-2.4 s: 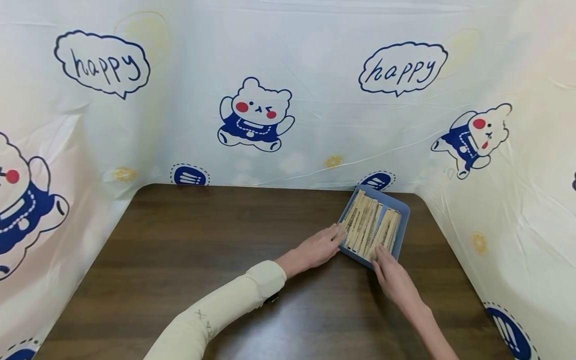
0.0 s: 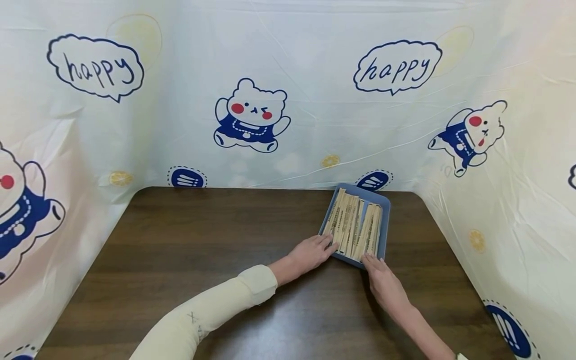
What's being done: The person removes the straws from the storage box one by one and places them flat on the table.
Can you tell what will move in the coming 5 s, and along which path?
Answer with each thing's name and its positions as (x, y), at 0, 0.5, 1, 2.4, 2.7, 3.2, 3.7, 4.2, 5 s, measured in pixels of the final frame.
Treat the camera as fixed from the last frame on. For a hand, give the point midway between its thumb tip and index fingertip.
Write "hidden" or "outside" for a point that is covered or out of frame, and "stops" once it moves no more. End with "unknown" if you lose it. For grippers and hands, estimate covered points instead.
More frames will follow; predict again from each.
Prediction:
blue plastic tray: (355, 225) (338, 224) (322, 224) (298, 225) stops
left hand: (322, 249) (309, 252) (295, 255) (272, 265) unknown
right hand: (359, 265) (347, 264) (332, 263) (311, 264) (308, 264) (308, 265) (306, 262) (302, 237) (299, 228)

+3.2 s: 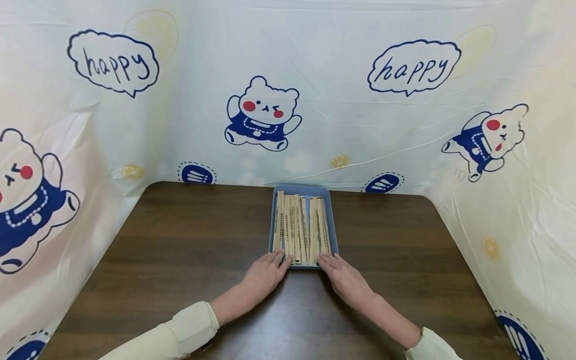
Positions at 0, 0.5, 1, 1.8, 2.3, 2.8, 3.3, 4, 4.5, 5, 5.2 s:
paper-wrapped straw: hidden hidden hidden hidden hidden (313, 229) (313, 229) (313, 230) (310, 227) (319, 219) (328, 219)
right hand: (315, 265) (313, 263) (310, 238) (307, 228) (303, 231) (305, 230) (303, 230) (303, 229) (305, 225) (312, 215) (319, 214)

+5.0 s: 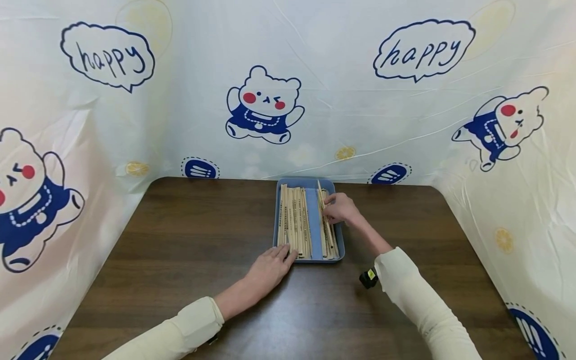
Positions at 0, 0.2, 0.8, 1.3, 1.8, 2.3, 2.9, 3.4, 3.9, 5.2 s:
paper-wrapped straw: (324, 213) (333, 213) (358, 220) (367, 224) stops
right hand: (316, 209) (324, 207) (350, 215) (358, 219) (362, 220) (360, 219) (338, 208) (323, 205) (314, 209) (311, 215)

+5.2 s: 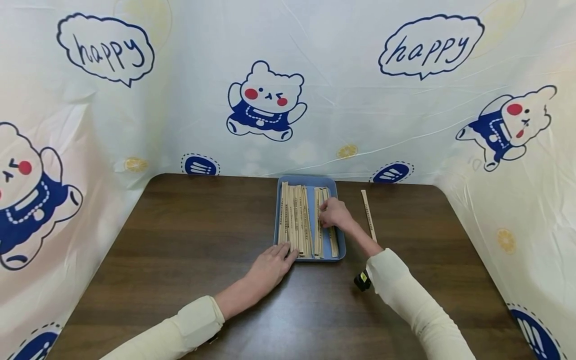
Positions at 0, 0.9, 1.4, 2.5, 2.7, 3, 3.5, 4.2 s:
paper-wrapped straw: (320, 222) (319, 222) (321, 222) (363, 221) (370, 221) (376, 224) stops
right hand: (312, 213) (316, 219) (316, 217) (356, 212) (362, 214) (368, 215) stops

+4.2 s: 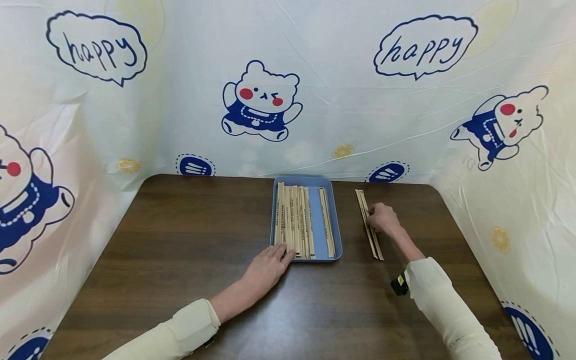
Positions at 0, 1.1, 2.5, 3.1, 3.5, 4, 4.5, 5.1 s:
paper-wrapped straw: (310, 221) (310, 221) (310, 221) (311, 221) (312, 220) (322, 215) (334, 210) (354, 215)
right hand: (362, 216) (331, 204) (301, 216) (301, 217) (301, 217) (313, 210) (326, 206) (346, 209)

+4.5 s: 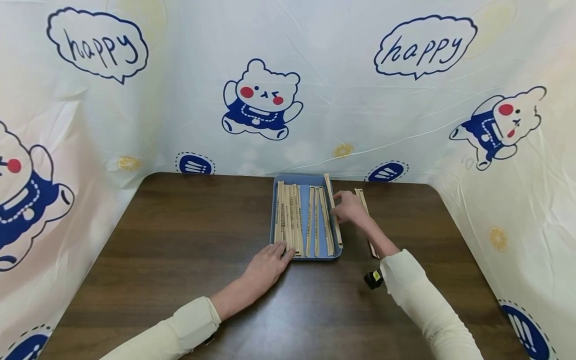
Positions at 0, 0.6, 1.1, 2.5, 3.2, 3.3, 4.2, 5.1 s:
paper-wrapped straw: (334, 209) (353, 214) (369, 217) (372, 223) stops
right hand: (326, 205) (346, 208) (362, 212) (364, 214) (338, 207) (332, 206) (308, 208) (307, 215)

